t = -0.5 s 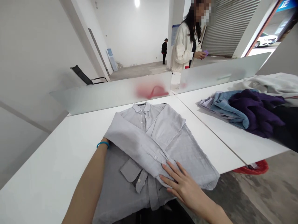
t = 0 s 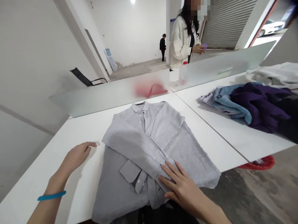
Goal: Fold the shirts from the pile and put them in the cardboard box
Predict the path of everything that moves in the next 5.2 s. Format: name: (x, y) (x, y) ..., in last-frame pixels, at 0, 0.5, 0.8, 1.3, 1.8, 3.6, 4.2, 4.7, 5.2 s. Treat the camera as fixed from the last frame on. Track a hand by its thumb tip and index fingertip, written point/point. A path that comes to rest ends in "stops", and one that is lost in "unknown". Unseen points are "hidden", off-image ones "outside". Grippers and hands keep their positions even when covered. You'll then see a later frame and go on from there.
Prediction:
light gray button-up shirt: (150, 149) (150, 149) (150, 149) (150, 149) hidden (146, 150) (149, 153) (157, 171) (152, 150)
left hand: (93, 146)/(98, 145) (130, 129)/(125, 124) (130, 128)/(125, 124) (141, 120)/(139, 121) (146, 124)/(144, 127) outside (112, 219)/outside unknown
right hand: (166, 193)/(157, 177) (165, 117)/(166, 111) (167, 117)/(169, 111) (166, 114)/(166, 109) unknown

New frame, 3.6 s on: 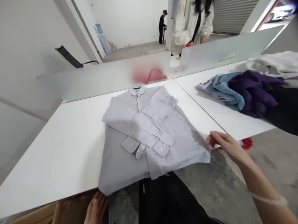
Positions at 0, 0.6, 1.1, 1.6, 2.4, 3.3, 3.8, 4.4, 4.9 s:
light gray button-up shirt: (145, 132) (148, 135) (154, 151) (150, 133) (145, 117) (148, 125) (149, 133) (155, 141) (156, 138)
left hand: (95, 197)/(98, 195) (116, 186)/(112, 194) unknown
right hand: (210, 133)/(207, 143) (204, 161)/(197, 164) (246, 193)/(224, 180) (201, 112)/(201, 113) (162, 112)/(163, 106) (188, 137)/(186, 127) (199, 163)/(192, 159) (201, 158)/(200, 152) (213, 144)/(207, 135)

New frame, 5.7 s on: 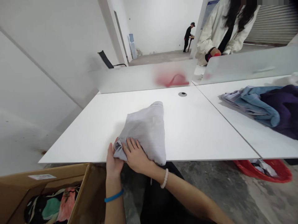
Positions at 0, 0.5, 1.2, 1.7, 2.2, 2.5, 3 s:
light gray button-up shirt: (145, 132) (144, 135) (144, 135) (143, 141) (136, 176) outside outside
left hand: (114, 141)/(119, 137) (136, 187)/(139, 184) (147, 182)/(149, 181) (147, 185)/(148, 194) (101, 201)/(111, 180) outside outside
right hand: (122, 157)/(122, 141) (170, 146)/(166, 144) (156, 131)/(165, 122) (156, 133)/(160, 120) (142, 140)/(143, 125) (37, 170)/(35, 151) outside/(21, 209)

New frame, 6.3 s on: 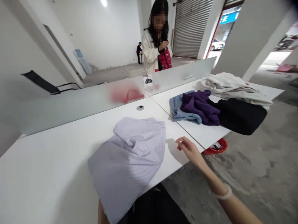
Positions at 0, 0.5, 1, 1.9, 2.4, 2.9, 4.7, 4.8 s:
lavender striped button-up shirt: hidden (121, 152) (122, 161) (139, 162) (126, 171) (117, 175) (128, 173) (126, 175)
right hand: (178, 141)/(176, 143) (125, 142)/(130, 148) (176, 144)/(176, 147) (162, 148)/(162, 144) (146, 215)/(139, 208) (145, 166)/(143, 155) unknown

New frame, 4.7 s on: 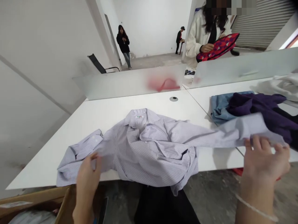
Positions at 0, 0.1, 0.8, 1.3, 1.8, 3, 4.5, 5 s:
lavender striped button-up shirt: (151, 151) (153, 151) (153, 143) (160, 142) (148, 143) (141, 147) (150, 138) (150, 138)
left hand: (100, 155)/(98, 153) (116, 148)/(115, 142) (138, 120)/(139, 114) (147, 156)/(147, 151) (130, 145)/(132, 138) (136, 188)/(137, 186) unknown

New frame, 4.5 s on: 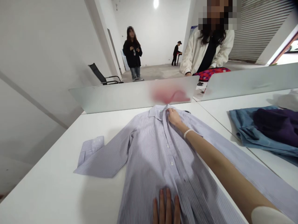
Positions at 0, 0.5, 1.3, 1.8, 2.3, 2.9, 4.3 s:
right hand: (171, 113)/(168, 111) (161, 117)/(161, 116) (164, 112)/(165, 115) (162, 115)/(163, 115) (162, 115)/(163, 114) (163, 113)/(163, 116) (169, 118)/(162, 120)

